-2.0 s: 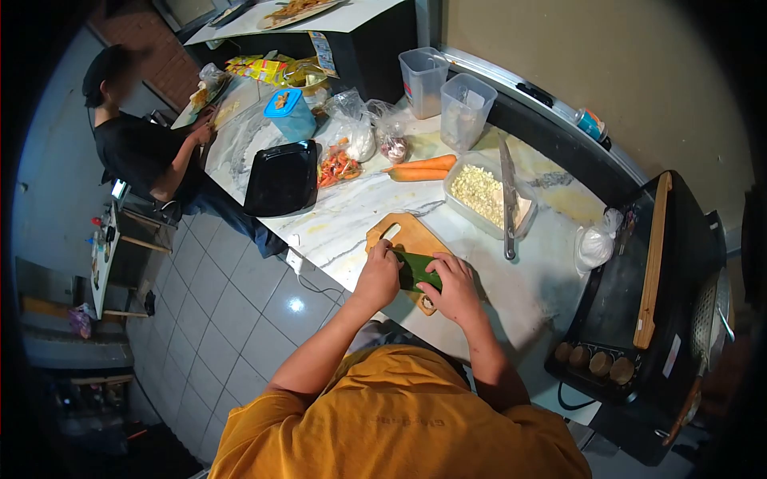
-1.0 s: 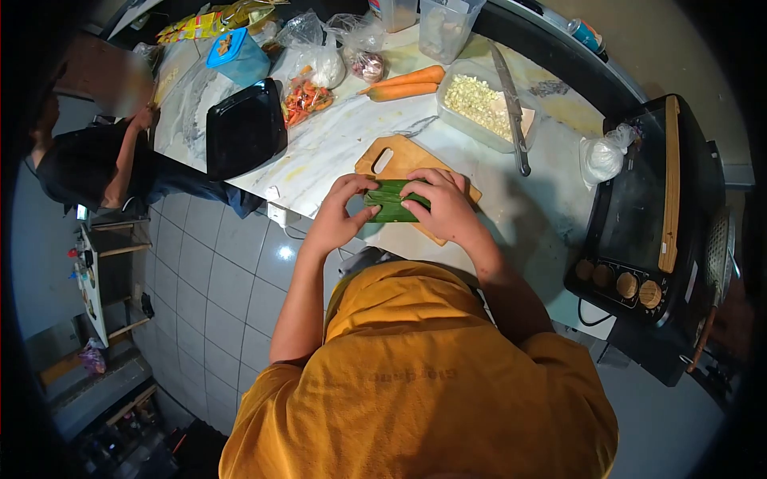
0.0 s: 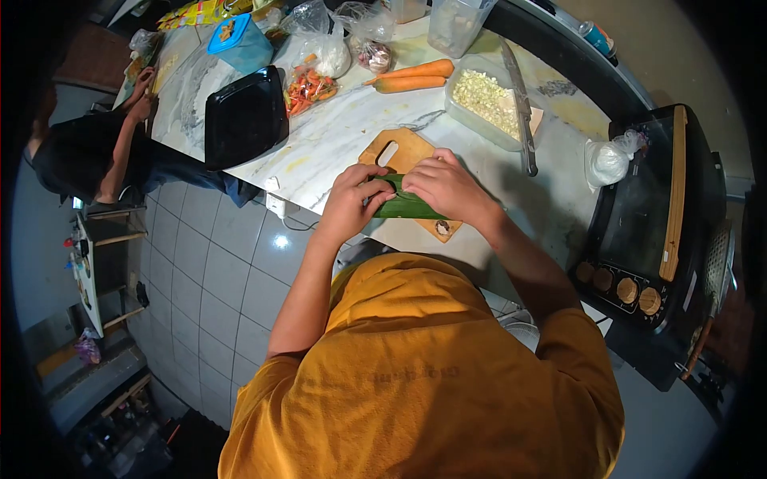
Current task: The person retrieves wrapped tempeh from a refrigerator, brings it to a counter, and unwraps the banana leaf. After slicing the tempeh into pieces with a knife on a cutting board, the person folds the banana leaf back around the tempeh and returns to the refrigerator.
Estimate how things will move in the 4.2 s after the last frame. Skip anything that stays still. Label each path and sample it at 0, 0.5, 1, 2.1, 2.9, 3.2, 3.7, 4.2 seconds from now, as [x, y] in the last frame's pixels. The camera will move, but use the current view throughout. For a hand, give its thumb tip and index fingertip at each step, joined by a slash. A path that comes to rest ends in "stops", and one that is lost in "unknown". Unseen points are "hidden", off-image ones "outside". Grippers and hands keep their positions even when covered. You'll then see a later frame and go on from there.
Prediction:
green banana leaf wrapper: [403, 199] [422, 197] [430, 195] [420, 196] [425, 201] [436, 201] [425, 188] [419, 186]
left hand: [388, 197]/[388, 190] [392, 196]/[389, 187] [440, 203]/[440, 193] [444, 199]/[440, 196] [446, 200]/[441, 195] [427, 204]/[418, 188] [412, 211]/[411, 176] [405, 208]/[410, 173]
right hand: [409, 192]/[409, 190] [475, 170]/[473, 162] [479, 198]/[473, 197] [486, 200]/[482, 200] [482, 195]/[477, 195] [465, 192]/[465, 189] [479, 178]/[479, 166] [443, 193]/[443, 192]

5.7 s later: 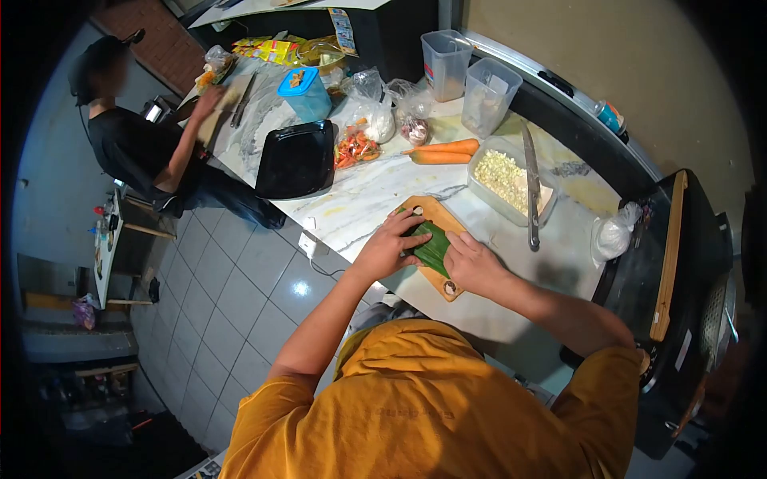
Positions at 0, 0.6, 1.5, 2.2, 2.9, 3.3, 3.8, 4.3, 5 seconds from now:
left hand: [417, 266]/[431, 237] [415, 265]/[428, 238] [422, 260]/[426, 235] [439, 218]/[442, 207] [408, 222]/[402, 212] [415, 234]/[406, 211] [408, 253]/[410, 215] [415, 248]/[429, 217] [412, 246]/[412, 221]
right hand: [454, 263]/[456, 255] [453, 262]/[452, 255] [468, 239]/[470, 233] [463, 244]/[468, 241] [453, 245]/[462, 240] [437, 258]/[457, 237] [427, 276]/[449, 244] [441, 257]/[458, 236] [459, 271]/[470, 257]

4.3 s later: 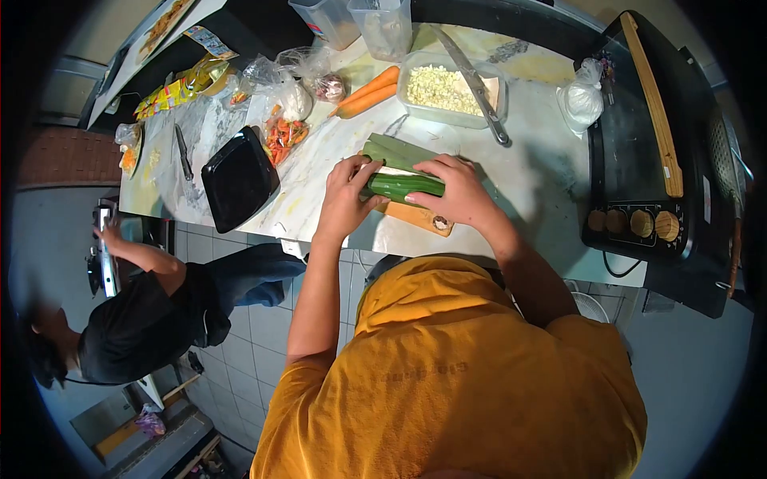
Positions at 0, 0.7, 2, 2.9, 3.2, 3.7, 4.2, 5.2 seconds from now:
green banana leaf wrapper: [401, 177] [401, 177] [397, 180] [390, 191] [396, 196] [402, 191] [401, 200] [409, 188]
white tempeh block: [397, 171] [393, 182] [392, 182] [388, 194] [390, 192] [392, 191] [399, 179] [400, 192]
left hand: [383, 202]/[380, 165] [378, 202]/[365, 178] [352, 188]/[352, 185] [367, 212]/[362, 209] [375, 217]/[374, 207] [373, 220]/[367, 212] [373, 220]/[364, 210] [367, 214]/[361, 206]
right hand: [412, 199]/[419, 169] [437, 204]/[441, 185] [419, 200]/[425, 195] [406, 217]/[406, 183] [408, 213]/[410, 181] [412, 218]/[413, 184] [414, 184]/[412, 177] [412, 202]/[422, 182]

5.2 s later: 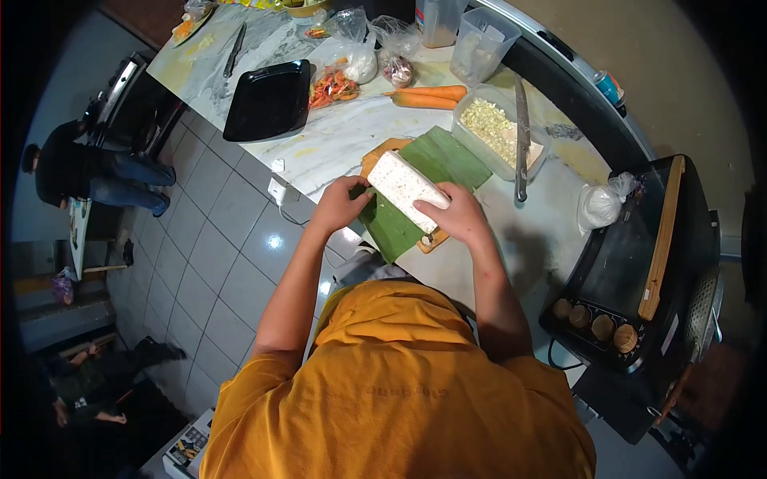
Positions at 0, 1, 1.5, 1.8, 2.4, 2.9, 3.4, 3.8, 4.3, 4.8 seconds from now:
long steel kitchen knife: [523, 138] [523, 138] [522, 134] [522, 132] [547, 132] [528, 141] [470, 164] [459, 189] [416, 183] [416, 173]
left hand: [369, 195]/[366, 186] [382, 198]/[409, 155] [387, 204]/[413, 156] [384, 206]/[407, 158] [388, 203]/[423, 165] [392, 206]/[413, 166] [396, 209]/[390, 164] [391, 209]/[373, 151] [383, 216]/[364, 166] [373, 211]/[344, 162]
right hand: [417, 206]/[432, 195] [458, 191]/[465, 182] [507, 171]/[536, 178] [506, 167]/[532, 171] [509, 178]/[509, 177] [505, 195]/[500, 199] [468, 211]/[465, 223] [465, 235]/[468, 243] [427, 233]/[437, 229] [463, 196]/[467, 183]

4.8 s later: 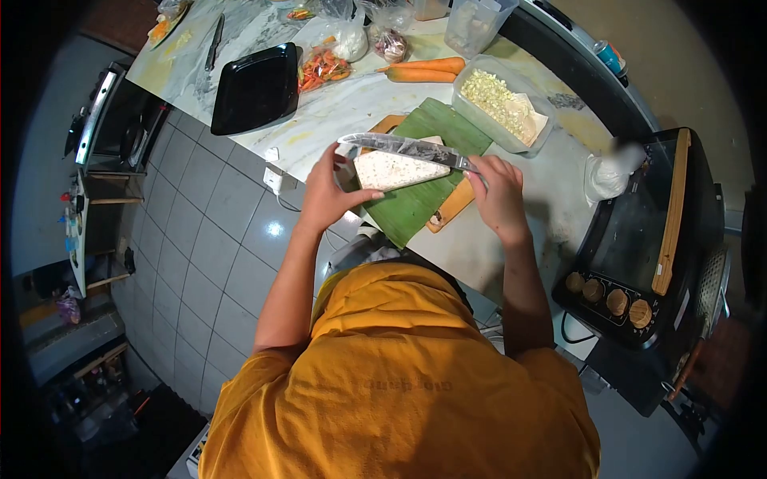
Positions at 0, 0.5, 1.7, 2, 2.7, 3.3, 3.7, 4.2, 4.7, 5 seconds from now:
long steel kitchen knife: [419, 151] [429, 128] [424, 152] [424, 153] [425, 155] [427, 157] [429, 159] [432, 170] [498, 184] [450, 167]
left hand: [377, 194]/[342, 145] [379, 192]/[356, 150] [394, 188]/[389, 148] [400, 187]/[398, 155] [405, 168]/[404, 150] [425, 157]/[426, 147] [430, 144]/[440, 128] [433, 143]/[462, 134] [435, 150]/[467, 127] [421, 119]/[431, 107]
right hand: [471, 172]/[474, 159] [461, 168]/[462, 162] [436, 201]/[436, 210] [437, 202]/[437, 211] [435, 202]/[435, 211] [433, 204]/[432, 211] [434, 204]/[433, 212] [446, 214]/[446, 220] [491, 238]/[483, 240] [462, 230]/[453, 239]

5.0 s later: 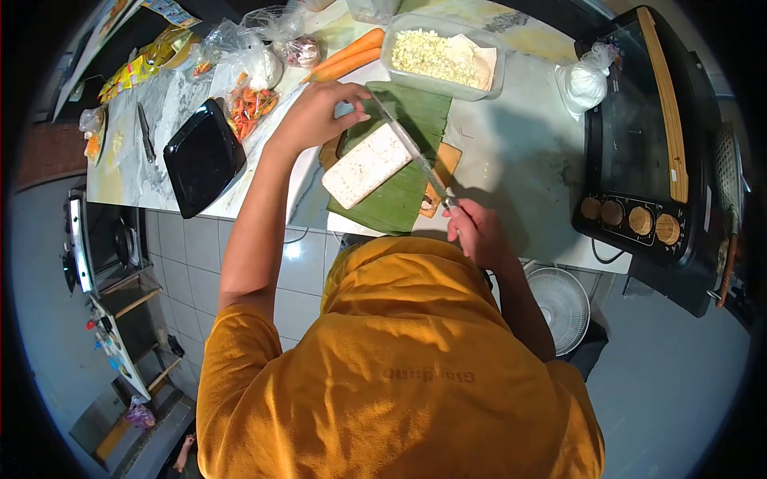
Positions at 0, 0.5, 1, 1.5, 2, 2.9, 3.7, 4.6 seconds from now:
long steel kitchen knife: [413, 152] [393, 157] [397, 160] [405, 171] [352, 157] [282, 198] [288, 202] [288, 204]
left hand: [362, 117]/[366, 100] [346, 110]/[357, 97] [348, 116]/[361, 103] [346, 106]/[352, 93] [344, 134]/[351, 164] [253, 180]/[269, 184] [261, 185]/[277, 191] [261, 189]/[277, 197]
right hand: [454, 209]/[449, 221] [437, 208]/[435, 218] [434, 210]/[433, 217] [449, 235]/[452, 240] [396, 207]/[398, 197] [401, 161]/[411, 138] [400, 162]/[412, 134] [401, 161]/[410, 124]

